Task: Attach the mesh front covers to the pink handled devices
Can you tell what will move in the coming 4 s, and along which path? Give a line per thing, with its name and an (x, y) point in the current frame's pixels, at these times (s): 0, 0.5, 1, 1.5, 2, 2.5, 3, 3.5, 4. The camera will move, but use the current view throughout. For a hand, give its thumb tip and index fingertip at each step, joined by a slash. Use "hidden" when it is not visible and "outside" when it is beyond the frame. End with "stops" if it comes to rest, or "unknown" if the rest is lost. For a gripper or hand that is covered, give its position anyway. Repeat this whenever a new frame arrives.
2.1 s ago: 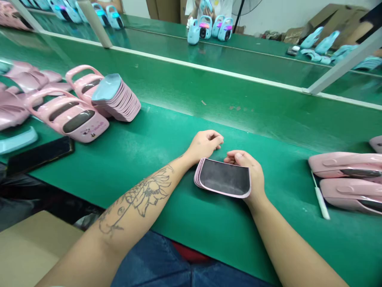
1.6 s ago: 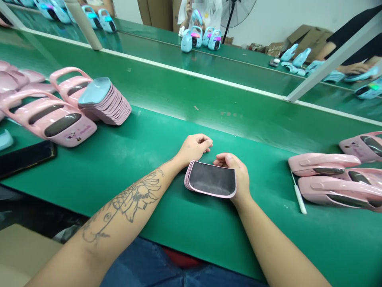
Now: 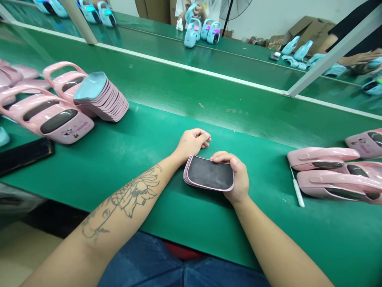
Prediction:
left hand: (209, 134)/(210, 138) (209, 134)/(211, 139) (209, 135)/(210, 139) (209, 134)/(209, 138) (195, 129)/(198, 131) (162, 134)/(157, 120) (162, 132)/(156, 116) (161, 128)/(156, 119) (158, 129)/(158, 128)
right hand: (232, 157)/(216, 162) (239, 154)/(216, 160) (231, 155)/(215, 160) (241, 149)/(218, 157) (243, 147)/(234, 155) (236, 150)/(229, 154) (236, 148)/(228, 154) (238, 144)/(227, 153) (231, 146)/(226, 146)

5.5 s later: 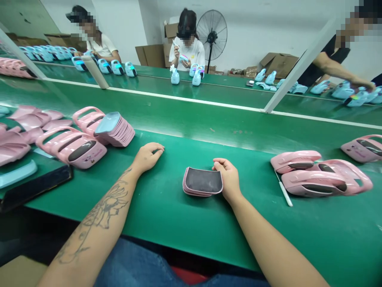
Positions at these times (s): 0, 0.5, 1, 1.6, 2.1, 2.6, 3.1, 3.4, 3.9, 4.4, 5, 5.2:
left hand: (162, 151)/(165, 152) (184, 181)/(183, 177) (186, 179)/(188, 167) (188, 185)/(197, 169) (188, 185)/(197, 170) (189, 186)/(198, 170) (188, 187)/(197, 169) (188, 191)/(198, 170) (188, 190)/(197, 170) (187, 187)/(196, 170) (188, 183)/(195, 170) (188, 182)/(195, 170)
right hand: (215, 161)/(213, 161) (214, 162)/(213, 161) (226, 161)/(220, 161) (218, 167)/(207, 173) (229, 162)/(210, 171) (234, 161)/(211, 169) (224, 165)/(210, 164) (227, 165)/(211, 165) (222, 167)/(211, 166) stops

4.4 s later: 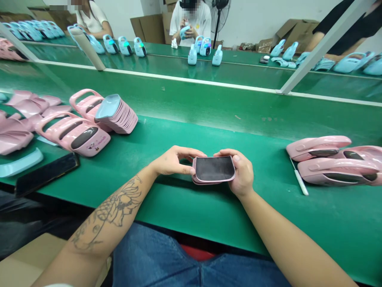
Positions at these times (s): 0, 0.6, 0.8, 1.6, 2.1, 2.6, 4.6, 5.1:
left hand: (197, 175)/(205, 157) (197, 171)/(204, 157) (198, 170)/(204, 158) (198, 169)/(205, 158) (198, 170)/(205, 158) (198, 169)/(205, 157) (170, 140)/(173, 141) (177, 137)/(180, 137)

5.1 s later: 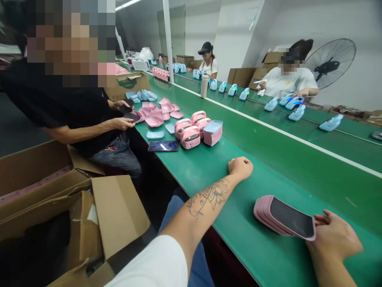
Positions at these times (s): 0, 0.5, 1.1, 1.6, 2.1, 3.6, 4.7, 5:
stack of pink-rimmed black mesh covers: (285, 218) (285, 218) (283, 209) (285, 208) (292, 213) (298, 216) (294, 215) (293, 215)
left hand: (250, 164)/(253, 165) (279, 182)/(278, 183) (285, 176)/(283, 182) (279, 176)/(276, 181) (286, 178)/(288, 185) (285, 174)/(289, 187) (283, 177)/(284, 186) (289, 182)/(286, 186)

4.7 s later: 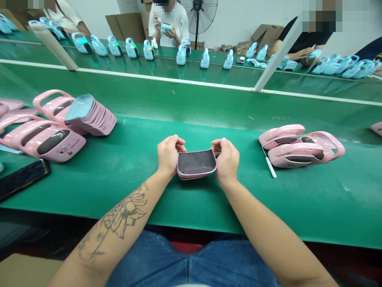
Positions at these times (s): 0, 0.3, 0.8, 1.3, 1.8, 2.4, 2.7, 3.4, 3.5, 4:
stack of pink-rimmed black mesh covers: (196, 164) (196, 164) (196, 164) (195, 164) (196, 165) (198, 164) (198, 158) (200, 156) (200, 154) (197, 152)
left hand: (177, 135)/(183, 143) (183, 137)/(185, 141) (185, 137)/(189, 143) (182, 137)/(190, 144) (190, 140)/(197, 147) (183, 136)/(191, 145) (183, 131)/(191, 137) (186, 141)/(195, 145) (185, 143)/(193, 144) (182, 142)/(189, 141)
right hand: (222, 137)/(213, 144) (219, 139)/(211, 144) (207, 142)/(206, 143) (208, 140)/(200, 146) (214, 137)/(204, 151) (221, 141)/(209, 151) (227, 138)/(212, 148) (221, 143)/(208, 144) (222, 144)/(209, 144) (220, 143)/(204, 141)

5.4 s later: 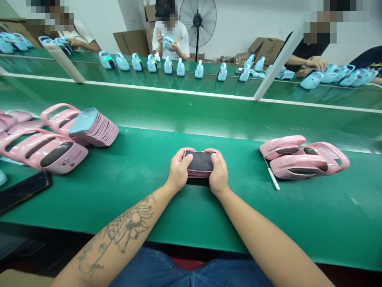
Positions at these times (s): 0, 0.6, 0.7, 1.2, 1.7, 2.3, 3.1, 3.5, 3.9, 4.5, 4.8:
stack of pink-rimmed black mesh covers: (199, 164) (199, 164) (200, 164) (200, 163) (200, 163) (199, 164) (202, 167) (205, 174) (204, 171) stops
left hand: (192, 154)/(195, 152) (193, 154)/(195, 153) (193, 154)/(195, 153) (193, 154)/(195, 153) (193, 154)/(195, 153) (193, 154)/(195, 153) (185, 158)/(194, 157) (182, 167)/(199, 162) (183, 157)/(196, 158) (187, 146)/(196, 158) (187, 147)/(196, 158)

